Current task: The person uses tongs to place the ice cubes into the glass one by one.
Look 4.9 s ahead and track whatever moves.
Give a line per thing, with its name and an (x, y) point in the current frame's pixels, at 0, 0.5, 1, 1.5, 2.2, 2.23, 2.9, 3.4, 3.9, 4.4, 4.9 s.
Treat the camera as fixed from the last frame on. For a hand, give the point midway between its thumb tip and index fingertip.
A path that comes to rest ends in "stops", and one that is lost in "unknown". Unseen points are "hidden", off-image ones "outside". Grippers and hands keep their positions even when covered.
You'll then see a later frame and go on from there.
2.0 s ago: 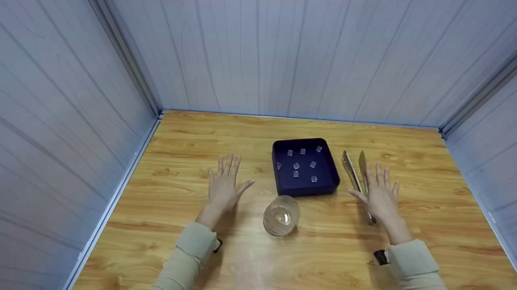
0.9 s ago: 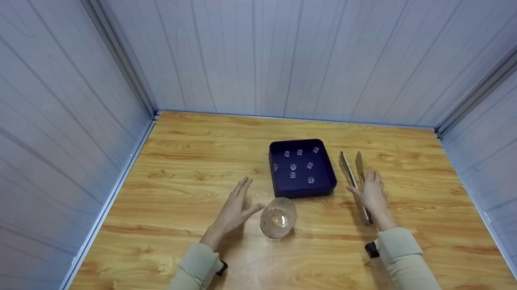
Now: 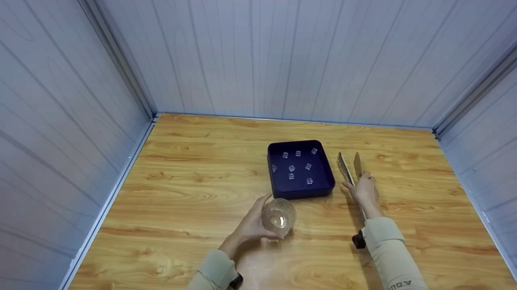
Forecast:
clear textured drinking glass: (279, 218) (280, 217) (280, 217) (280, 217) (281, 217) (280, 217) (285, 217) stops
metal tongs: (356, 188) (356, 188) (356, 187) (357, 185) (359, 178) (358, 178) (348, 182) (344, 183) (339, 184) stops
left hand: (273, 213) (277, 215) (278, 215) (279, 215) (280, 215) (280, 215) (285, 216) (287, 215) stops
right hand: (352, 176) (352, 179) (353, 177) (355, 176) (351, 168) (350, 168) (338, 174) (332, 178) (329, 183) stops

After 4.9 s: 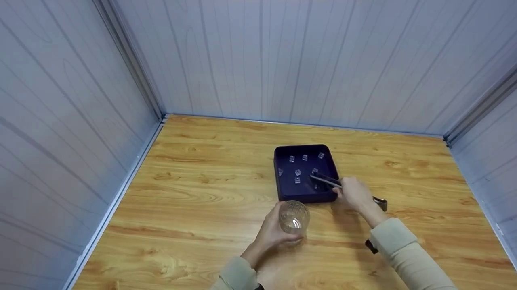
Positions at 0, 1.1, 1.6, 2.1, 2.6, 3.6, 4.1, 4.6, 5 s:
metal tongs: (347, 189) (348, 192) (349, 191) (352, 190) (354, 199) (341, 217) (338, 221) (338, 220) (339, 213)
right hand: (335, 189) (337, 190) (337, 189) (339, 188) (338, 194) (324, 212) (321, 216) (320, 216) (323, 208)

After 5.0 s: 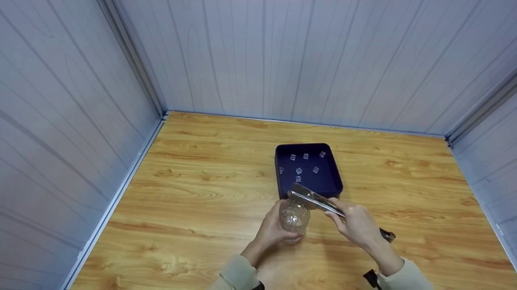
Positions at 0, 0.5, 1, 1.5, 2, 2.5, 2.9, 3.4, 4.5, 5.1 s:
metal tongs: (340, 212) (341, 205) (340, 198) (338, 193) (335, 189) (332, 185) stops
right hand: (324, 207) (327, 198) (327, 191) (325, 185) (322, 183) (318, 180) stops

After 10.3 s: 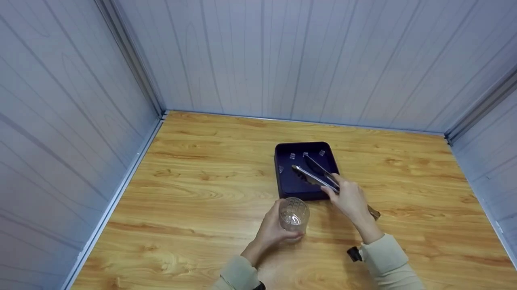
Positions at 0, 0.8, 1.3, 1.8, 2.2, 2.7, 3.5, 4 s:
metal tongs: (336, 188) (332, 182) (329, 180) (326, 178) (326, 177) (328, 178) (330, 178) (332, 179)
right hand: (324, 179) (320, 172) (317, 172) (314, 173) (313, 172) (315, 173) (318, 174) (319, 174)

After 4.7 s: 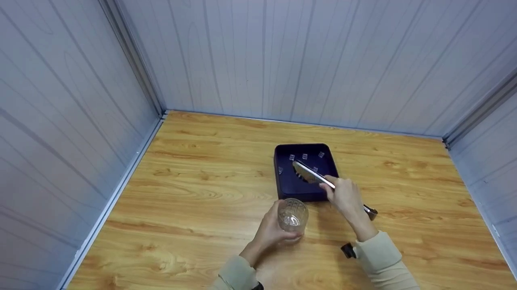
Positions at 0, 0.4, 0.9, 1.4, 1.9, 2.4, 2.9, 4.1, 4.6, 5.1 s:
metal tongs: hidden (335, 199) (335, 213) (334, 219) (333, 220) (334, 220) (336, 212) (343, 192) (341, 186) (338, 184)

